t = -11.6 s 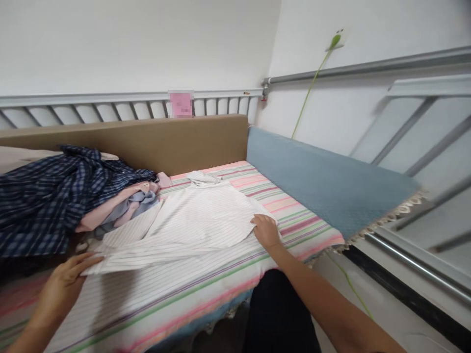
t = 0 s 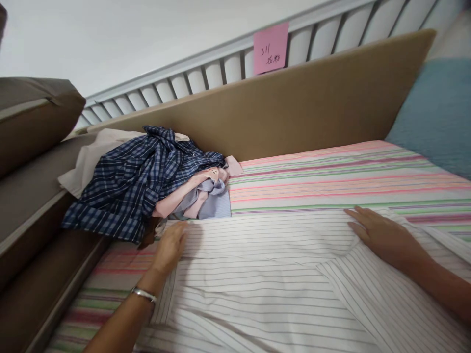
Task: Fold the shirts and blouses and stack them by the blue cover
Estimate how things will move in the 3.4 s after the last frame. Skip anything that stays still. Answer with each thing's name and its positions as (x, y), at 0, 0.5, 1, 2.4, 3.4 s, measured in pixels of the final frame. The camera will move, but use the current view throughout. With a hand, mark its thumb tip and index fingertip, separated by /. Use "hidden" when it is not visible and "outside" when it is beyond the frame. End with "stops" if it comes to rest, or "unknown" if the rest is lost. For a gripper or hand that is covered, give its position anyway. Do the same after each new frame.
white pinstriped shirt: (283, 279) (281, 286) (273, 271) outside (277, 320)
left hand: (186, 233)/(187, 225) (189, 239)/(187, 224) (204, 231)/(199, 220) outside outside
right hand: (352, 225)/(347, 212) (353, 223)/(348, 211) (377, 210)/(369, 196) outside outside

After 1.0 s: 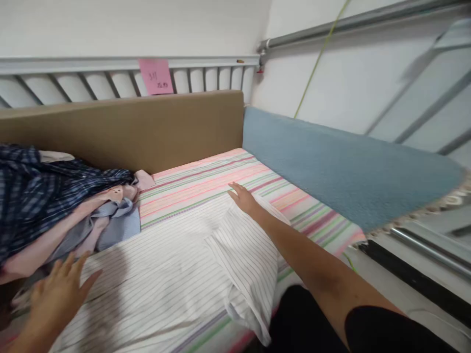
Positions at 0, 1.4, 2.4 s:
white pinstriped shirt: (180, 265) (167, 319) (165, 304)
left hand: (99, 264)/(95, 254) (264, 334)/(263, 317) (261, 309)/(265, 301)
right hand: (230, 194)/(228, 187) (267, 302)/(274, 309) (296, 259)/(287, 255)

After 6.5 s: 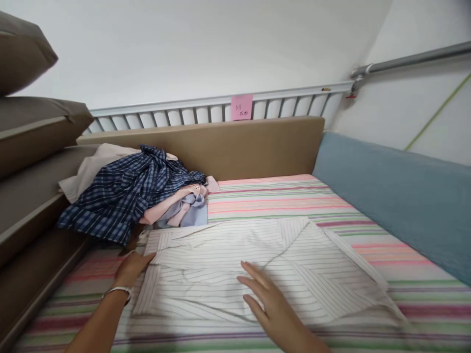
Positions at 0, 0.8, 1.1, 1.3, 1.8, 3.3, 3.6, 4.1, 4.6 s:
white pinstriped shirt: (254, 270) (259, 269) (263, 268) (271, 269) (290, 269) (259, 273) (260, 272) (263, 274) (259, 274)
left hand: (155, 252)/(144, 260) (157, 253)/(155, 255) (153, 249)/(151, 252) (178, 239)/(175, 238) unknown
right hand: (248, 297)/(237, 279) (243, 304)/(232, 302) (245, 303)/(233, 300) (249, 300)/(237, 296) (255, 289)/(245, 289) (224, 227)/(228, 237) (225, 229)/(226, 233) (221, 238)/(224, 240) (232, 242)/(233, 240)

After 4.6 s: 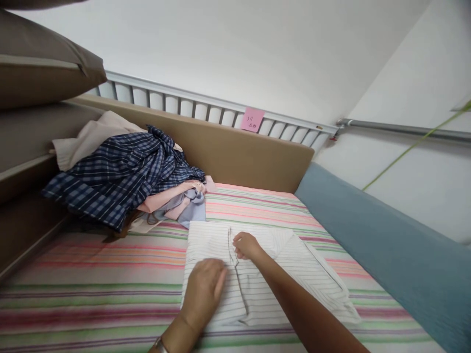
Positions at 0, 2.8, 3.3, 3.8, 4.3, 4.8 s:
white pinstriped shirt: (261, 275) (279, 286) (266, 275) (265, 276) (269, 270) (276, 273)
right hand: (232, 242)/(233, 241) (253, 294)/(248, 285) (232, 250)/(233, 255) (230, 260)/(230, 261) (230, 257)/(229, 259) (231, 259)/(227, 256)

